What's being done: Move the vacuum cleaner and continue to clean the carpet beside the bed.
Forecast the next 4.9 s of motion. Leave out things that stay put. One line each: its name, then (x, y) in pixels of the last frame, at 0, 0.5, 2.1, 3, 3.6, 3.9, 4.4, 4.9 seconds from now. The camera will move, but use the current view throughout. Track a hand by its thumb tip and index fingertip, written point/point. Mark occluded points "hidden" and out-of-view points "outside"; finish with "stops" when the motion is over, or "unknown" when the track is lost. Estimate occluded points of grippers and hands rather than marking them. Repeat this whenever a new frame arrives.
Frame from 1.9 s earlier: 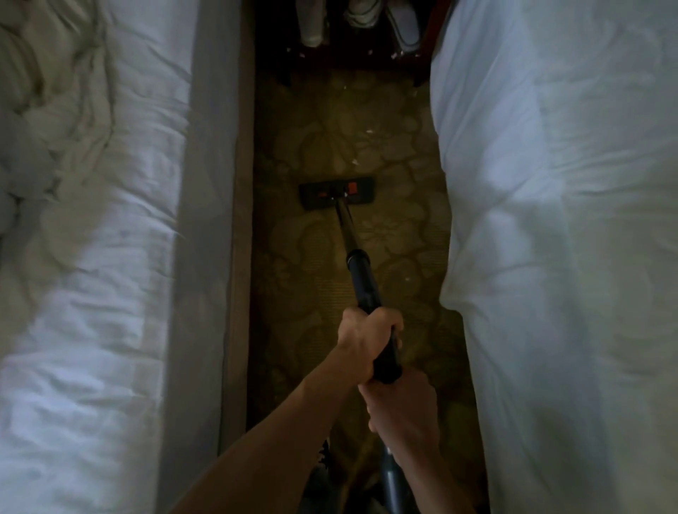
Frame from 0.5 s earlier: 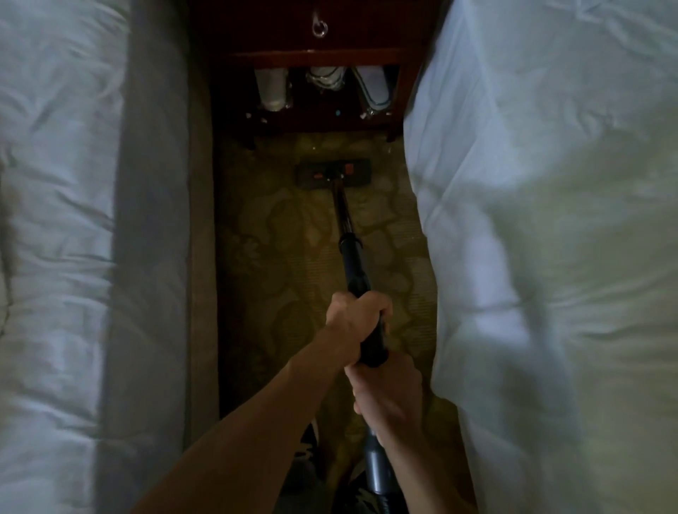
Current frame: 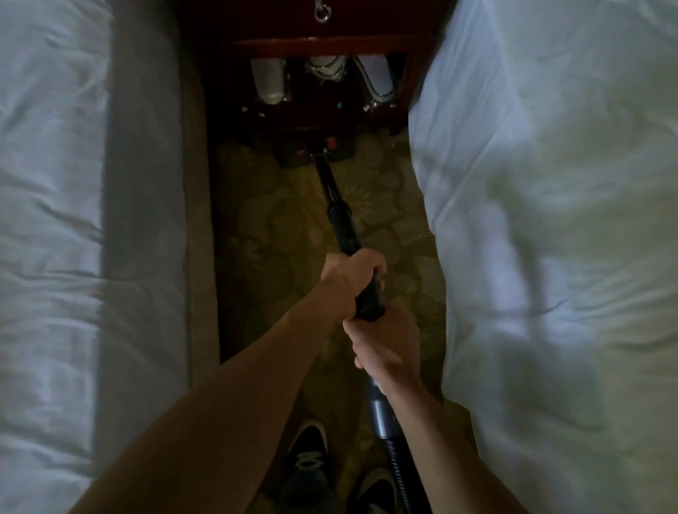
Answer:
vacuum wand with floor head: (342, 220) (409, 221) outside outside outside outside outside outside
left hand: (383, 274)/(372, 269) (448, 277)/(435, 272) outside outside outside outside outside outside
right hand: (344, 321)/(350, 332) (397, 318)/(402, 334) outside outside outside outside outside outside

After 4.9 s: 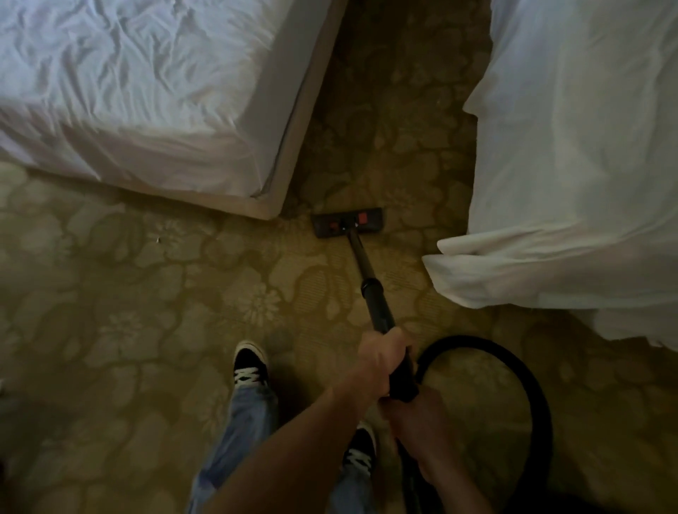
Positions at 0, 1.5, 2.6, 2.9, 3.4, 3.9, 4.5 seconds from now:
vacuum wand with floor head: (375, 297) outside outside outside outside outside outside
left hand: (414, 353)/(408, 351) outside outside outside outside outside outside
right hand: (385, 406)/(387, 418) outside outside outside outside outside outside

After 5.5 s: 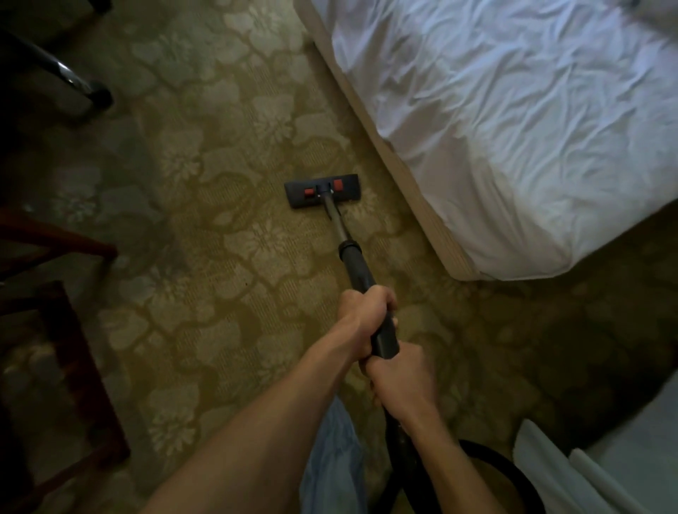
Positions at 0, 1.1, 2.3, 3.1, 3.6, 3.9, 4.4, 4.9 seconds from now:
vacuum wand with floor head: (353, 260) (275, 216) outside (46, 79) (179, 43) outside outside outside
left hand: (394, 309)/(387, 304) (322, 258)/(314, 258) (27, 128)/(14, 131) (119, 85)/(117, 92) (228, 67)/(226, 73) (253, 5)/(249, 14) outside outside
right hand: (367, 365)/(368, 367) (306, 309)/(312, 316) (35, 159)/(51, 161) (121, 120)/(132, 122) (217, 107)/(224, 121) (230, 55)/(233, 61) outside outside

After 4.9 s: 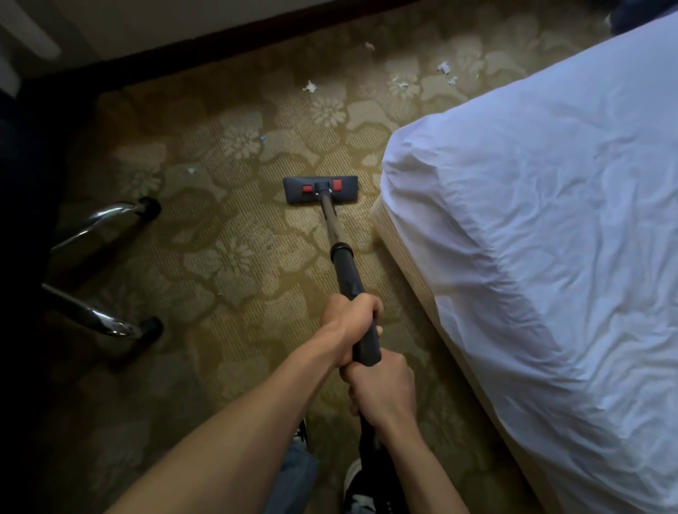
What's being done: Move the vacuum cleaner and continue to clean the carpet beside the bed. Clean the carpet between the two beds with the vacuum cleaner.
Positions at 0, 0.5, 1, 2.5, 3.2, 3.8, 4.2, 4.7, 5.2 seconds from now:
vacuum wand with floor head: (344, 261) (341, 293) (358, 437) outside hidden outside outside outside outside
left hand: (381, 318)/(372, 312) (378, 355)/(363, 339) (397, 502)/(385, 485) outside unknown
right hand: (349, 372)/(348, 377) (343, 416)/(342, 420) outside outside unknown

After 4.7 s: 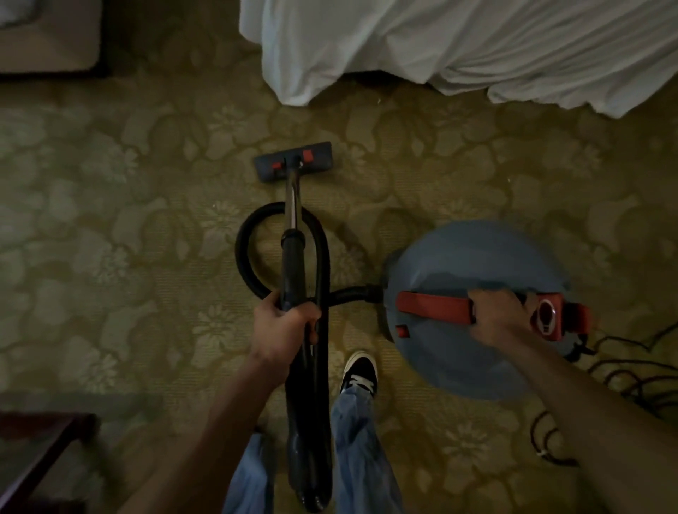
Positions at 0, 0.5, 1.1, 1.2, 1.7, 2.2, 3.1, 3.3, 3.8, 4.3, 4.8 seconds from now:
vacuum wand with floor head: (293, 249) (131, 260) outside outside outside outside outside outside outside outside outside
blue-grey vacuum canister with red handle: (477, 309) (392, 288) (198, 274) (174, 267) (50, 231) outside outside outside outside hidden hidden
left hand: (316, 314)/(308, 309) (175, 314)/(164, 309) outside outside outside outside outside outside outside outside outside
right hand: (469, 330)/(469, 315) (369, 303)/(370, 297) (154, 276)/(148, 272) (130, 267)/(122, 263) (9, 221)/(12, 211) outside outside outside outside outside outside

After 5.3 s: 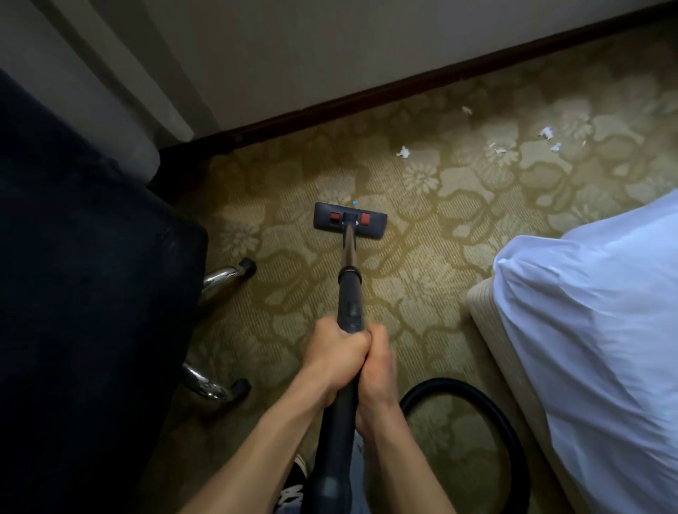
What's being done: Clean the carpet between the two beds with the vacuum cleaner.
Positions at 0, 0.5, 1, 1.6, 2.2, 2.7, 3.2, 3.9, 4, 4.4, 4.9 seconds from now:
vacuum wand with floor head: (350, 285) (365, 236) (416, 139) (438, 72) (525, 8) (538, 12) (518, 34) (524, 112) (529, 117) (538, 112) (593, 52)
left hand: (369, 337)/(365, 338) (378, 288)/(374, 288) (424, 181)/(418, 188) (443, 109)/(436, 118) (522, 44)/(511, 50) (542, 40)/(517, 63) (521, 58)/(490, 79) (511, 143)/(497, 148) (515, 148)/(500, 152) (523, 138)/(511, 141) (580, 74)/(564, 82)
right hand: (365, 321)/(338, 335) (380, 277)/(359, 292) (424, 173)/(401, 177) (448, 108)/(427, 105) (527, 38)/(509, 35) (551, 9)/(518, 33) (469, 53)/(472, 61) (466, 133)/(470, 133) (472, 136)/(475, 137) (478, 119)/(484, 129) (533, 58)/(537, 59)

